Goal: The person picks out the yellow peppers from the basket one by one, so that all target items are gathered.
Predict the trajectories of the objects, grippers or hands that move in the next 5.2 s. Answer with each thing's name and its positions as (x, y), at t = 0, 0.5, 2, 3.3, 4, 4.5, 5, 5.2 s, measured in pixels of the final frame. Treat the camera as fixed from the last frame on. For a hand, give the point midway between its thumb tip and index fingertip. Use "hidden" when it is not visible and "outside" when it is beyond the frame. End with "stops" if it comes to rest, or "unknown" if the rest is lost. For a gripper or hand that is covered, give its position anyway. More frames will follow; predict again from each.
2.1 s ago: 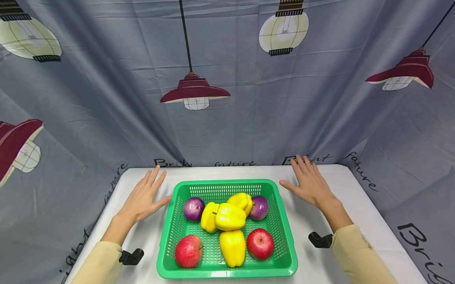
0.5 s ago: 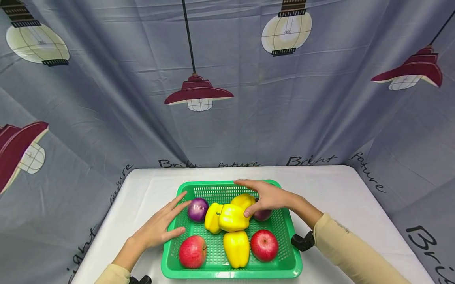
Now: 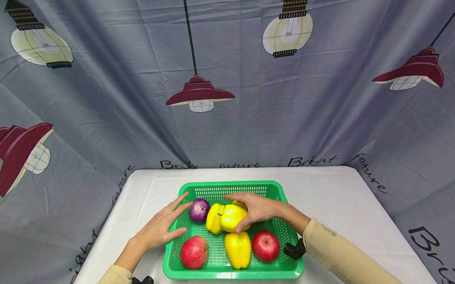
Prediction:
yellow bell pepper: (235, 219) (235, 219) (240, 205) (284, 189) (306, 197) (307, 210) stops
right hand: (232, 215) (231, 222) (237, 203) (287, 183) (310, 190) (312, 201) stops

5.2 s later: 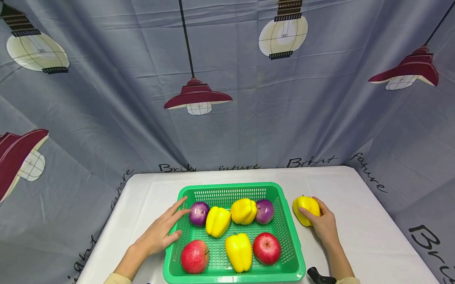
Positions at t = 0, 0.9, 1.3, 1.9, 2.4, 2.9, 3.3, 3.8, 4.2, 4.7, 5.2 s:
right hand: (312, 203) (320, 204) (327, 205) (313, 200) (293, 199) (272, 202) (255, 206) (247, 205) (242, 210) (239, 215) (240, 214)

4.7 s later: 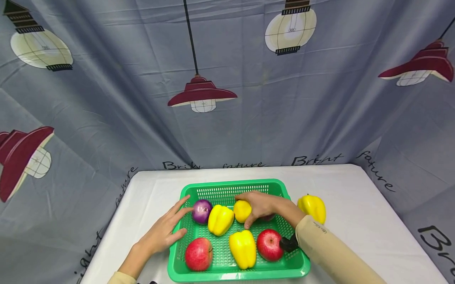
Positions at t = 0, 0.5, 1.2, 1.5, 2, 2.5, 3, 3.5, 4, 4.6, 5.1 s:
yellow bell pepper: (245, 211) (245, 210) (245, 208) (246, 202) (249, 198) (256, 194) (265, 191) (284, 186) (306, 188) (328, 193) (337, 198)
right hand: (243, 214) (244, 213) (244, 210) (245, 204) (247, 197) (254, 191) (264, 186) (285, 180) (307, 182) (331, 186) (341, 191)

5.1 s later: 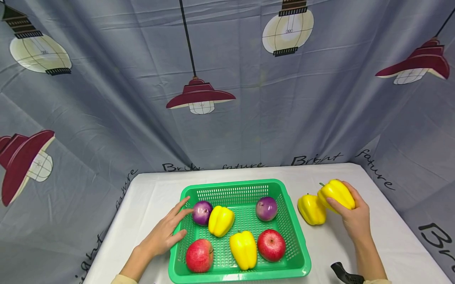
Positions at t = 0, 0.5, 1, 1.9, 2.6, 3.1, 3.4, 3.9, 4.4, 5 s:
yellow bell pepper: (337, 197) (343, 203) (342, 206) (339, 206) (339, 206) (337, 208) stops
right hand: (341, 190) (349, 196) (349, 199) (347, 204) (347, 204) (345, 203) (345, 204) (345, 203) (347, 203) (348, 200)

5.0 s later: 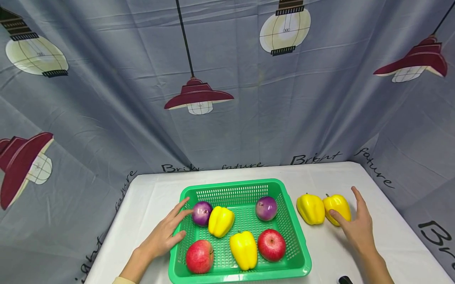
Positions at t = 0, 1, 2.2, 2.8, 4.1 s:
right hand: (348, 199) (299, 207) (255, 220) (245, 228) (244, 255)

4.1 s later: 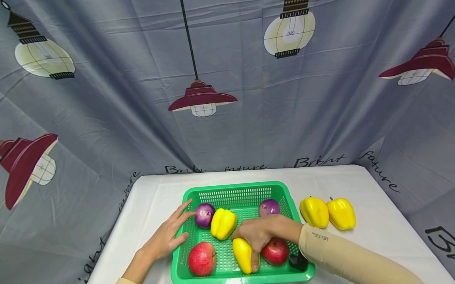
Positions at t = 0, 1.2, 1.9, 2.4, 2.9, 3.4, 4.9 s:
yellow bell pepper: (245, 254) (243, 250) (242, 234) (247, 221) (266, 214) (289, 210) (331, 226)
right hand: (246, 258) (242, 252) (240, 234) (245, 220) (264, 211) (290, 206) (336, 222)

